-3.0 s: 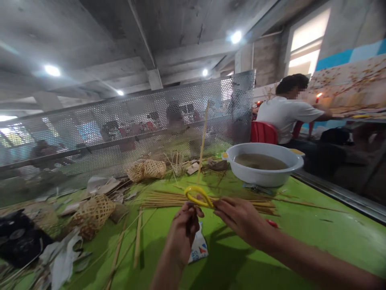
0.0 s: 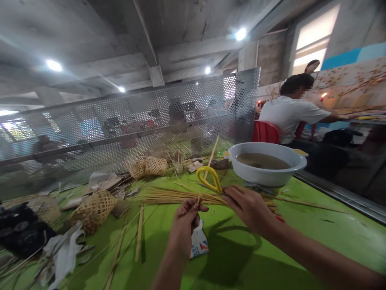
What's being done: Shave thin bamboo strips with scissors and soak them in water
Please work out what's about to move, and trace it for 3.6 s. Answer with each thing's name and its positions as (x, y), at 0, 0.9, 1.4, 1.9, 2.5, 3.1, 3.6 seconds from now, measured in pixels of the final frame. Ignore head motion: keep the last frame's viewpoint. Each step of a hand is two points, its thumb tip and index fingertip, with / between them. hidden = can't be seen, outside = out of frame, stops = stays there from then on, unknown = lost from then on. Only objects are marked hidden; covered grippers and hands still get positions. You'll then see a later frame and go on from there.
scissors with yellow and red handles: (221, 193) (218, 197) (214, 207) (219, 199) (228, 194) (222, 205) (224, 200)
thin bamboo strip: (207, 169) (207, 165) (210, 160) (211, 154) (228, 161) hidden hidden
left hand: (202, 203)/(200, 203) (201, 204)/(199, 203) (199, 203)/(197, 205) (201, 202)/(197, 207) (211, 218)/(212, 225) (215, 211)/(210, 216) (195, 194)/(195, 199)
right hand: (223, 200)/(219, 199) (222, 200)/(219, 200) (221, 206)/(216, 206) (220, 203)/(219, 205) (223, 194)/(227, 197) (219, 207)/(214, 204) (219, 203)/(216, 201)

